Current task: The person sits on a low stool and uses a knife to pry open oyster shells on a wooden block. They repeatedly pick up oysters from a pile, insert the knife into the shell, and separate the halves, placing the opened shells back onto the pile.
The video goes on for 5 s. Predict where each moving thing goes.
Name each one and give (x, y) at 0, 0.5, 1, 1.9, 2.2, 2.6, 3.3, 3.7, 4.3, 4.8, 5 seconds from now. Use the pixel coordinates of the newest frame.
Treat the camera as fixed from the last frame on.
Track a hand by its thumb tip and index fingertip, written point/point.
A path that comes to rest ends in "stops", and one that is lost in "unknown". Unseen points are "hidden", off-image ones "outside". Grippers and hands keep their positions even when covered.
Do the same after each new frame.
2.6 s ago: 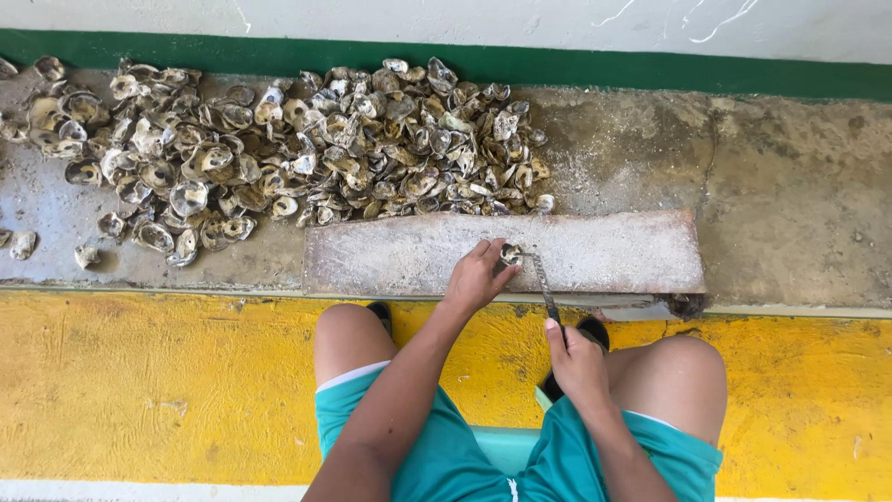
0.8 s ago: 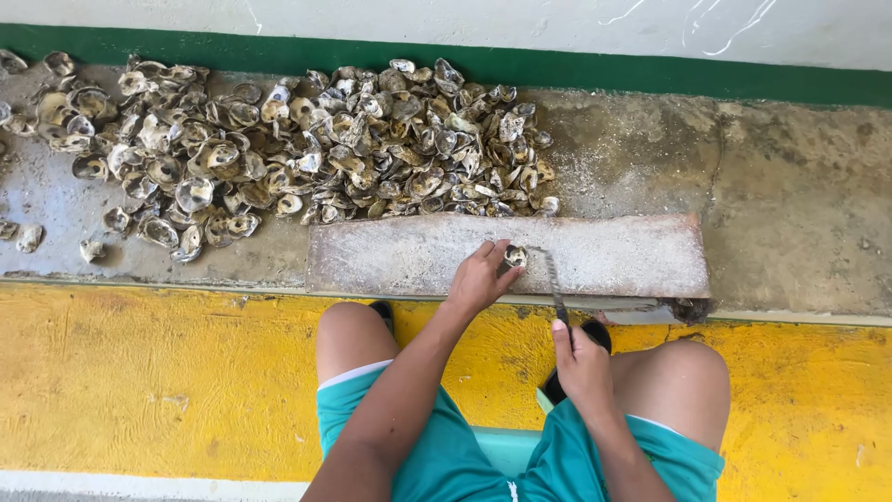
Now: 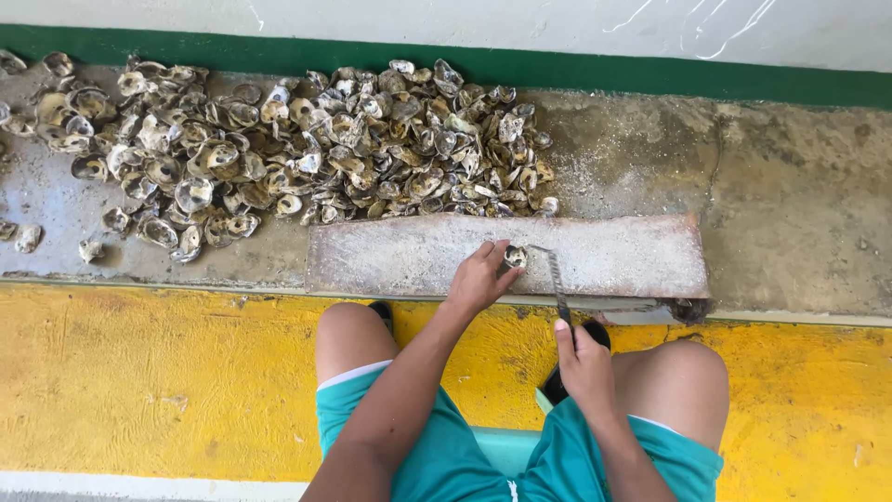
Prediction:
black-handled metal pick tool: (563, 304) (565, 302) (592, 309) (543, 329) (636, 294) (568, 300) (595, 287) (592, 283) (597, 281) (587, 272) (586, 271)
small round oyster shell: (516, 257) (516, 256) (521, 250) (452, 211) (449, 210) (411, 204) (125, 112) hidden hidden hidden hidden
pale oval oyster shell: (401, 67) (401, 67) (401, 67) (401, 67) (401, 67) (401, 67) (401, 67) (401, 67) (401, 67) (411, 48) (408, 43)
left hand: (520, 270)/(504, 241) (521, 269)/(506, 239) (525, 267)/(513, 235) (453, 217)/(445, 203) (453, 221)/(439, 205) (409, 215)/(404, 204) (152, 108)/(89, 97) (335, 152)/(324, 132) (382, 121)/(379, 110) (407, 79)/(411, 66) (406, 69)/(403, 65)
right hand: (559, 324)/(567, 346) (562, 322)/(566, 344) (594, 310)/(582, 333) (542, 330)/(543, 355) (618, 291)/(615, 317) (553, 298)/(560, 323) (585, 281)/(585, 305) (580, 279)/(581, 303) (585, 277)/(584, 299) (576, 273)/(576, 294) (574, 269)/(575, 290)

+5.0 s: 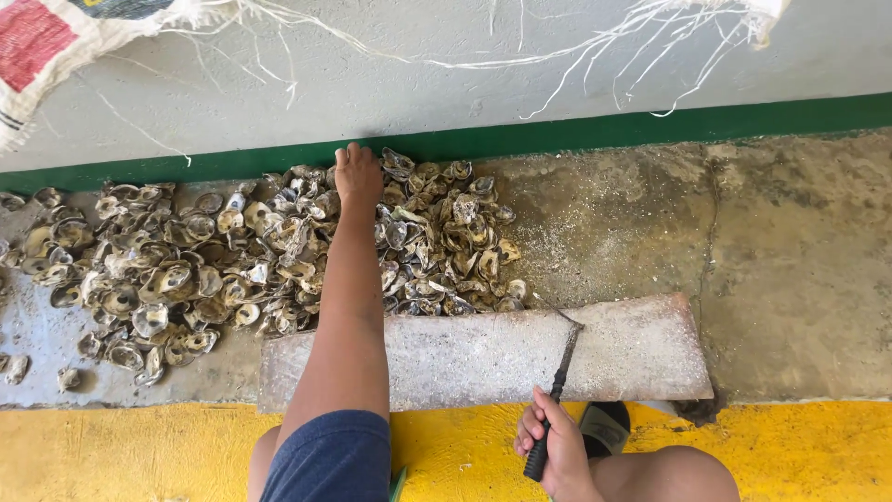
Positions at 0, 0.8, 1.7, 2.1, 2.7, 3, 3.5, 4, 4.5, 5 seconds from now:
black-handled metal pick tool: (556, 390) (561, 402) (540, 426) (527, 424) (522, 446) (522, 443) (522, 441) (519, 443) (529, 445) (526, 441)
pale oval oyster shell: (360, 153) (405, 281) (451, 386) (458, 384) (461, 386) (461, 388) (466, 378) stops
left hand: (370, 170)/(368, 164) (377, 261)/(397, 273) (456, 376)/(427, 348) (462, 398)/(454, 365) (467, 395)/(453, 361) (464, 397)/(452, 363) (466, 388)/(455, 360) stops
right hand: (542, 390)/(544, 415) (545, 397)/(547, 421) (522, 429)/(530, 452) (528, 437)/(520, 462) (518, 472)/(523, 491) (517, 470)/(524, 485) stops

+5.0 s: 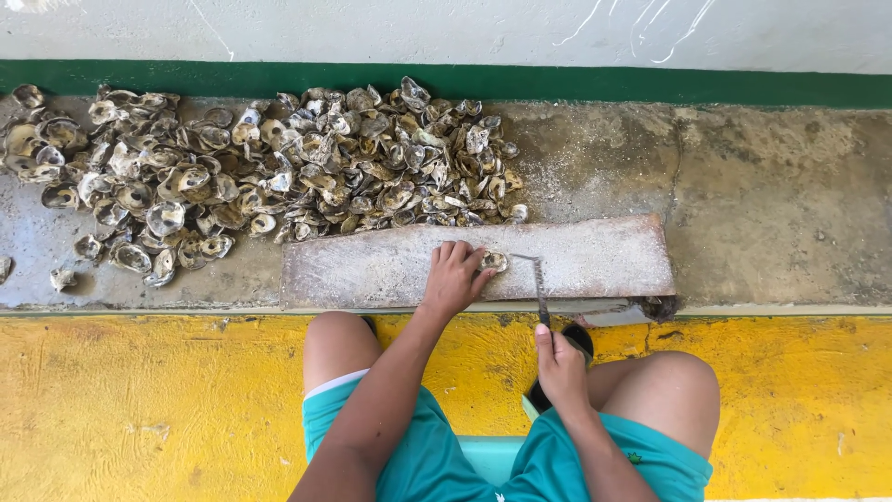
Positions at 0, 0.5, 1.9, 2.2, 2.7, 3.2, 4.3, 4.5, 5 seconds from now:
black-handled metal pick tool: (544, 312) (537, 311) (536, 311) (550, 307) (591, 307) (584, 298) (565, 303) (561, 303) (553, 289)
pale oval oyster shell: (493, 262) (493, 263) (493, 263) (525, 241) (522, 238) (577, 235) (321, 219) (165, 175) hidden
left hand: (494, 272)/(481, 249) (494, 272)/(481, 249) (494, 273)/(479, 249) (493, 275)/(480, 256) (505, 235)/(493, 230) (562, 239)/(556, 234) (322, 230)/(318, 237) (183, 180)/(182, 184) (273, 113)/(278, 138)
right hand: (539, 328)/(542, 351) (535, 329)/(541, 351) (533, 327)/(538, 349) (550, 322)/(543, 349) (591, 308)/(575, 330) (588, 298)/(572, 320) (566, 304)/(556, 328) (560, 303)/(552, 328) (548, 295)/(543, 317)

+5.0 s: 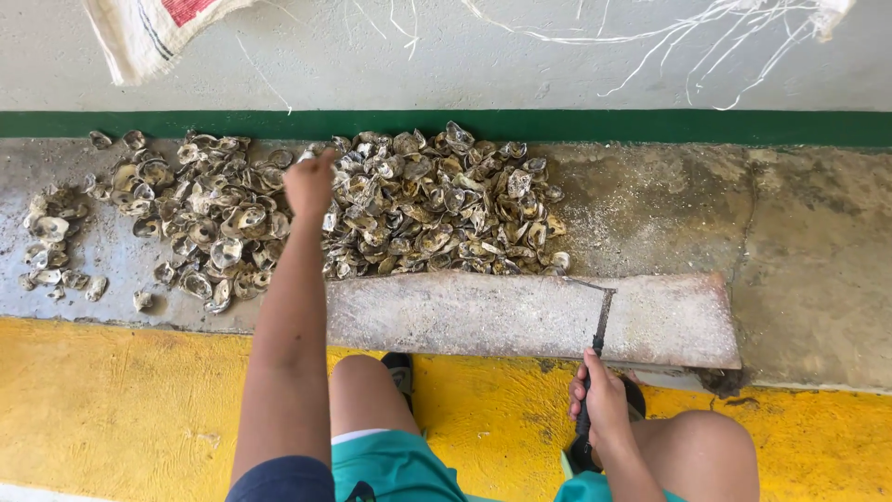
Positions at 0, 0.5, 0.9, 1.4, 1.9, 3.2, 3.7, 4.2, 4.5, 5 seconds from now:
black-handled metal pick tool: (596, 346) (588, 339) (587, 336) (584, 341) (582, 340) (573, 361) stops
elongated tan oyster shell: hidden hidden hidden hidden hidden hidden hidden (360, 144) (374, 169) (412, 168)
left hand: (329, 154)/(334, 176) (402, 158)/(391, 146) (398, 160)/(382, 161) (361, 152)/(357, 144) (401, 157)/(402, 131) (373, 157)/(365, 164) (355, 157)/(350, 162) (337, 142)/(350, 142) (358, 148)/(377, 151) (424, 189)/(412, 145)
right hand: (590, 351)/(582, 376) (580, 346)/(574, 370) (578, 344)/(573, 367) (575, 348)/(570, 371) (573, 348)/(568, 369) (560, 364)/(562, 388) (558, 357)/(560, 380) stops

